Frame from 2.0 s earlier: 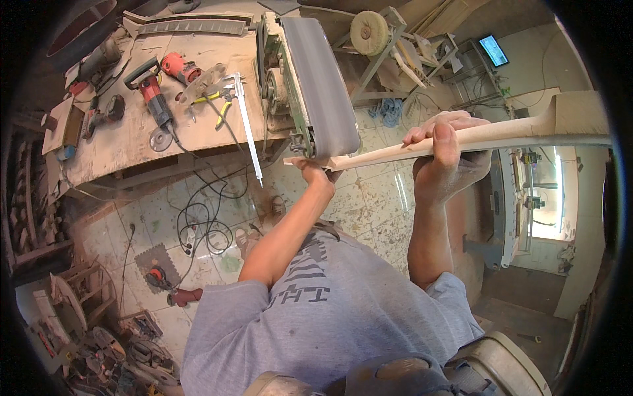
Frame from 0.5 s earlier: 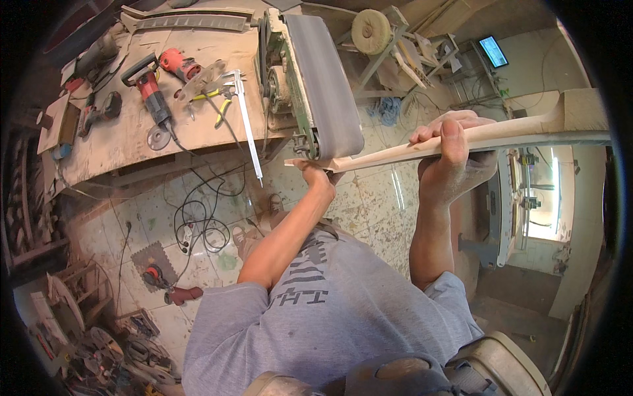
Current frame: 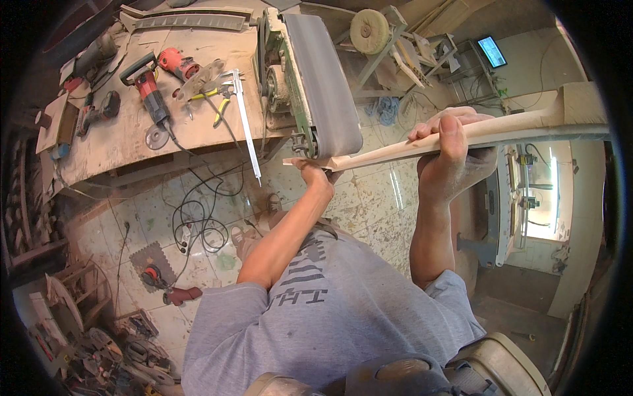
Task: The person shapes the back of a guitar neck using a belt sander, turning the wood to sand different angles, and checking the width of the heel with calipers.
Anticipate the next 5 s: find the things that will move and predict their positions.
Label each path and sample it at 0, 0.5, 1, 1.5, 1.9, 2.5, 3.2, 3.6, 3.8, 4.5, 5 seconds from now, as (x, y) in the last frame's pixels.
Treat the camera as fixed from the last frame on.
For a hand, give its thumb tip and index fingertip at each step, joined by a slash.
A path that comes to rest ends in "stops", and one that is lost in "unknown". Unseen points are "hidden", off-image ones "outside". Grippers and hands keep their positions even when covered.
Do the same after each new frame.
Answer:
pale wooden guitar neck: (420, 147) (420, 146) (420, 146) (422, 164) (420, 180) (419, 175) (419, 166) (421, 166) (421, 165) (419, 161) (420, 160)
right hand: (444, 116)/(453, 122) (444, 116)/(452, 122) (443, 117)/(451, 123) (451, 132)/(462, 132) (462, 158)/(478, 144) (447, 139)/(458, 136) (457, 125)/(468, 126) (453, 123)/(467, 121) (453, 122)/(468, 120) (451, 119)/(468, 116) (456, 118)/(465, 113)

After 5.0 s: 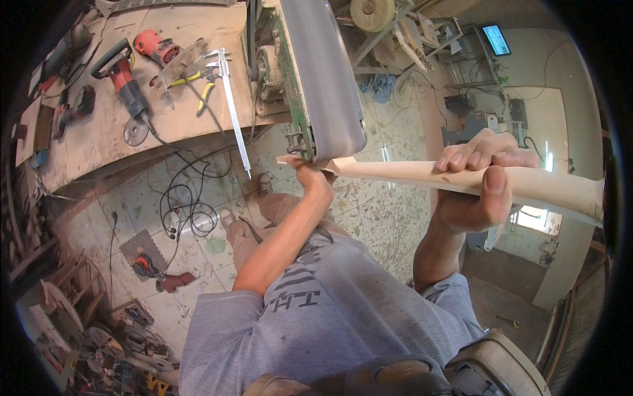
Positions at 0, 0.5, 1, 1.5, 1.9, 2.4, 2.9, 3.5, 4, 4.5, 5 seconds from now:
pale wooden guitar neck: (432, 174) (432, 173) (431, 171) (431, 171) (430, 171) (430, 170) (431, 165) (431, 164) (430, 178) (432, 181) (429, 160)
right hand: (496, 168)/(504, 158) (493, 164)/(507, 157) (496, 167)/(498, 154) (493, 167)/(494, 155) (490, 164)/(492, 153) (491, 163)/(492, 156) (491, 145)/(498, 143) (485, 141)/(495, 141) (485, 171)/(500, 158) (493, 166)/(500, 151) (492, 128)/(495, 126)

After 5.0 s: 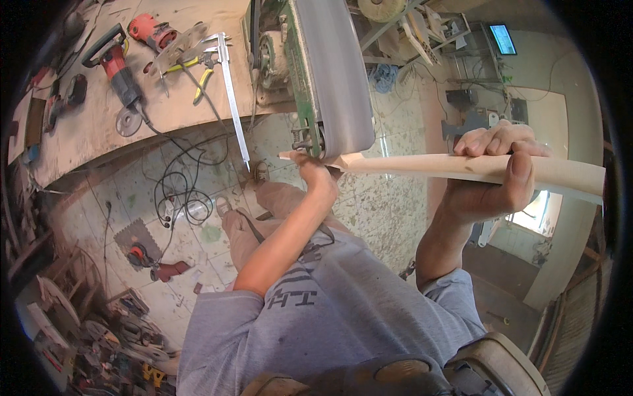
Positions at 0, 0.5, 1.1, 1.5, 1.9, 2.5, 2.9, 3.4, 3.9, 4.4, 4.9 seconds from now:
pale wooden guitar neck: (440, 165) (440, 161) (442, 162) (441, 164) (440, 171) (441, 169) (440, 167) (440, 162) (436, 166) (437, 162) (369, 216)
left hand: (293, 151)/(314, 141) (296, 151)/(315, 141) (296, 149)/(316, 140) (293, 149)/(314, 140) (291, 148)/(312, 139) (291, 151)/(313, 143) (294, 150)/(315, 142) (299, 149)/(319, 140) (286, 150)/(311, 142) (289, 153)/(310, 146) (243, 218)/(245, 185)
right hand: (518, 153)/(519, 147) (517, 143)/(518, 140) (516, 146)/(513, 145) (511, 146)/(518, 150) (513, 167)/(516, 159) (523, 158)/(519, 148) (523, 152)/(519, 148) (520, 142)/(520, 141) (517, 150)/(516, 144) (525, 171)/(523, 153) (454, 227)/(439, 207)

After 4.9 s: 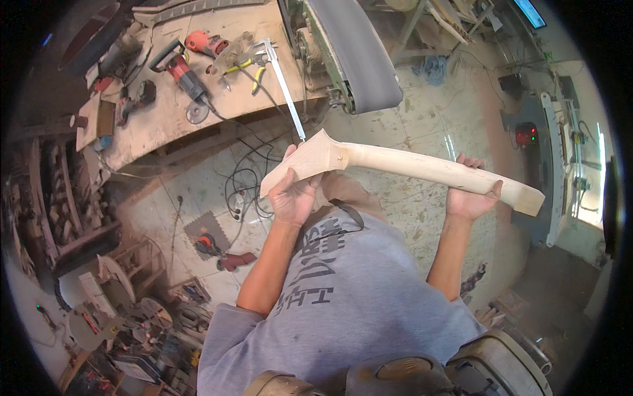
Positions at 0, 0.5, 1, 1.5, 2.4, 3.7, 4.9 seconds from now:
pale wooden guitar neck: (408, 165) (443, 189) (458, 154) (455, 138) (454, 133) (461, 118) (459, 108)
left hand: (290, 169)/(294, 145) (324, 141)/(336, 133) (329, 106)/(351, 104) (335, 110)/(355, 107) (331, 116)/(356, 109) (345, 119)/(362, 113) (344, 117)/(363, 113)
right hand: (502, 181)/(483, 161) (508, 223)/(510, 200) (527, 156)/(535, 137) (506, 102)/(525, 81) (493, 74)/(522, 71) (495, 46)/(507, 45) (483, 21)/(491, 33)

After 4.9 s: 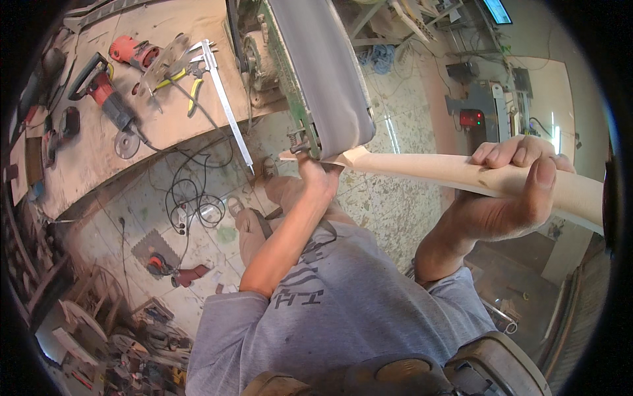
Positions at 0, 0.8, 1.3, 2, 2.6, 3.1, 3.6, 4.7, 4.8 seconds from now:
pale wooden guitar neck: (448, 171) (456, 170) (452, 157) (450, 142) (452, 156) (450, 158) (447, 143) (359, 210) (358, 212)
left hand: (298, 141)/(318, 132) (308, 136)/(325, 130) (308, 136)/(324, 130) (312, 135)/(329, 130) (307, 139)/(322, 130) (305, 142)/(324, 132) (306, 139)/(325, 131) (245, 240)/(241, 204) (245, 242)/(238, 208)
right hand: (542, 159)/(533, 150) (549, 154)/(542, 154) (537, 136)/(526, 137) (538, 112)/(535, 120) (534, 134)/(531, 140) (541, 139)/(533, 131) (534, 118)/(525, 109) (456, 214)/(435, 193) (456, 216)/(435, 195)

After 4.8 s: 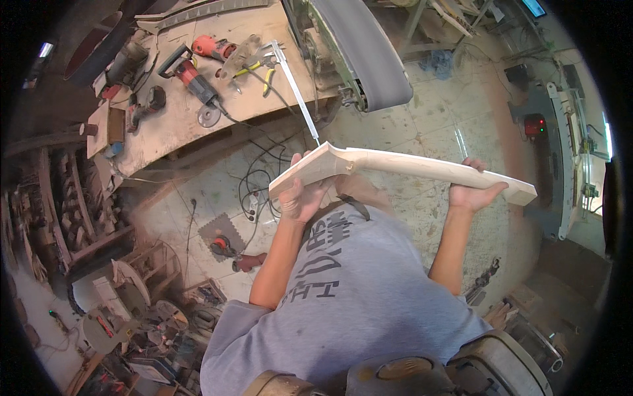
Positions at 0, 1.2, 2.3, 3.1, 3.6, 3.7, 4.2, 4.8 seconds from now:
pale wooden guitar neck: (405, 166) (476, 143) (469, 139) (473, 129) (472, 116) (472, 115) (472, 113) (476, 105)
left hand: (299, 181)/(298, 154) (342, 106)/(369, 101) (356, 119)/(370, 108) (357, 119)/(371, 108) (352, 115)/(375, 105) (353, 114)/(377, 106) (357, 116)/(377, 106) (359, 110)/(383, 106)
right hand: (508, 187)/(485, 165) (565, 158)/(556, 129) (518, 102)/(537, 55) (507, 69)/(529, 41) (511, 55)/(531, 40) (511, 56)/(528, 38) (506, 50)/(526, 38) (508, 34)/(535, 30)

